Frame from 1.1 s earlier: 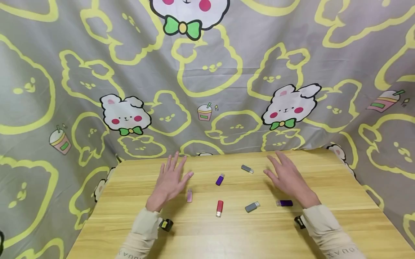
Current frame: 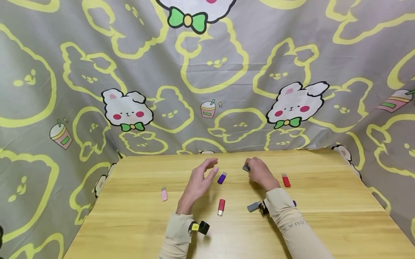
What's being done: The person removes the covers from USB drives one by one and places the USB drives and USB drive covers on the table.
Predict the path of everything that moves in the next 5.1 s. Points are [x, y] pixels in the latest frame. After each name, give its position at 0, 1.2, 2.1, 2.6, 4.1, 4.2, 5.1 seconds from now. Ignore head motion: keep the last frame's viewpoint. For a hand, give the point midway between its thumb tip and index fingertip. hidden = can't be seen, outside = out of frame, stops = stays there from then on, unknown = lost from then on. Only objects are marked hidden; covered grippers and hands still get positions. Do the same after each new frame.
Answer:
gray USB drive: [246, 169] [228, 168] [224, 171] [224, 172] [232, 170] [234, 168] [242, 173]
clear USB cover: hidden [221, 168] [219, 171] [218, 172] hidden [195, 167] [210, 173]
right hand: [250, 171] [228, 168] [223, 173] [223, 174] [232, 172] [235, 170] [243, 171]

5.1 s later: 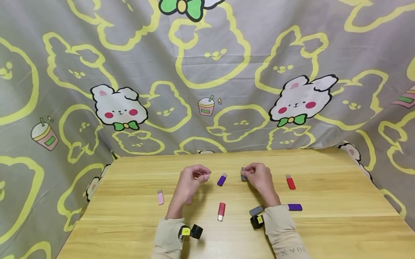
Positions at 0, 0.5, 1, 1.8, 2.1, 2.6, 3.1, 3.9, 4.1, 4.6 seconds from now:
clear USB cover: [209, 176] [219, 178] [234, 176] [234, 176] [234, 176] hidden hidden hidden hidden hidden
left hand: [210, 176] [220, 178] [236, 177] [227, 165] [206, 157] [201, 157] [203, 159] [204, 161] [206, 162] [215, 164]
right hand: [244, 173] [243, 172] [252, 166] [253, 166] [240, 167] [221, 180] [221, 188] [222, 188] [220, 184] [221, 171]

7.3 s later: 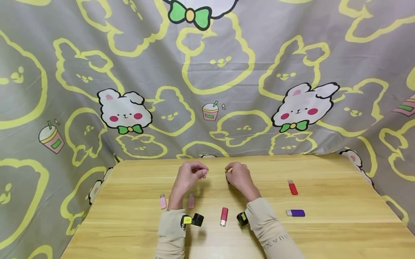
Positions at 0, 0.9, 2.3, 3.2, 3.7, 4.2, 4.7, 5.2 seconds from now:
red USB drive: [293, 188] [293, 188] hidden [293, 189] [292, 187] [281, 178] [260, 173] [242, 177]
clear USB cover: [206, 173] [210, 177] [217, 181] stops
clear USB cover: [290, 182] [290, 182] hidden [291, 182] [289, 182] [276, 175] [255, 169] [236, 174]
left hand: [207, 172] [211, 177] [217, 178] [204, 168] [203, 168] [206, 167] [217, 170] [235, 176]
right hand: [227, 173] [228, 178] [268, 171] [296, 182] [295, 187] [281, 181] [260, 175] [243, 179]

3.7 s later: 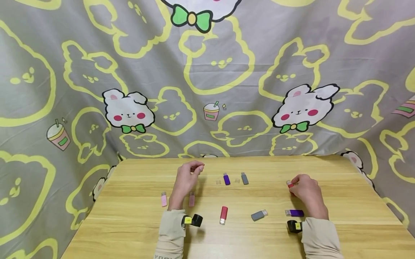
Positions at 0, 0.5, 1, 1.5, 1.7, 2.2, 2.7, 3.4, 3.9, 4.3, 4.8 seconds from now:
red USB drive: [292, 187] [281, 178] [260, 172] [242, 176] [240, 177] [237, 177] [251, 175] [261, 173] [259, 177] stops
clear USB cover: [289, 182] [276, 175] [255, 169] [236, 174] [234, 175] [231, 176] [213, 167] [220, 173] [232, 180] [247, 181] [254, 178]
left hand: [204, 167] [206, 166] [217, 170] [234, 176] [236, 176] [234, 176] [216, 168] [222, 173] [234, 180] [247, 181] [254, 179]
right hand: [294, 188] [280, 181] [260, 175] [243, 179] [240, 180] [237, 179] [251, 176] [262, 175] [261, 178] [269, 173] [287, 171]

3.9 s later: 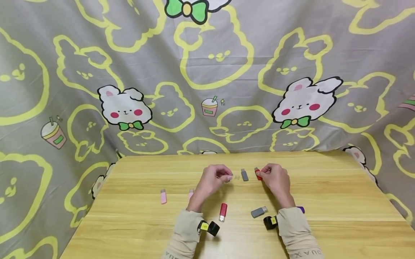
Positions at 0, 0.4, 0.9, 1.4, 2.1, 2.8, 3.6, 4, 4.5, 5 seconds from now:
gray USB drive: [259, 212] [259, 212] [259, 212] [259, 212] [259, 212] [255, 209] [240, 178] [235, 176] [232, 177] [231, 178]
clear USB cover: [231, 177] [246, 178] [253, 175] stops
clear USB cover: [265, 209] [265, 209] [265, 209] [265, 209] [265, 209] [251, 196] [236, 180] [230, 176] [227, 176] [225, 177]
left hand: [233, 178] [247, 178] [254, 176] [251, 170] [212, 168] [201, 166] [217, 173] [229, 178] stops
right hand: [261, 175] [269, 170] [288, 168] [290, 172] [264, 205] [258, 211] [241, 178] [237, 177] [233, 179] [231, 180]

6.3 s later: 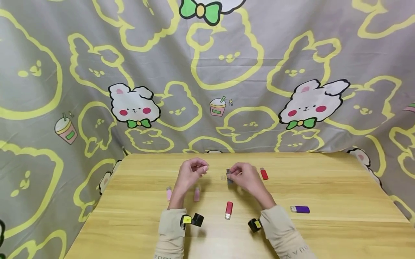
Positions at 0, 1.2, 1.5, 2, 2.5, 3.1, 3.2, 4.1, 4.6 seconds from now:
gray USB drive: [230, 177] [214, 176] [214, 176] [214, 176] [214, 176] [214, 176] [214, 176] hidden hidden
purple USB drive: [301, 209] [301, 209] [301, 209] [301, 209] [298, 209] [289, 199] [288, 198] [258, 183] [251, 181]
clear USB cover: [207, 169] [205, 175] stops
clear USB cover: [293, 209] [293, 209] [293, 209] [293, 209] [293, 209] [285, 198] [284, 196] [252, 183] [246, 180]
left hand: [208, 167] [205, 174] [206, 177] [206, 174] [202, 166] [203, 167] [204, 167] [237, 179] [246, 182]
right hand: [229, 176] [221, 169] [240, 172] [276, 177] [297, 206] unknown

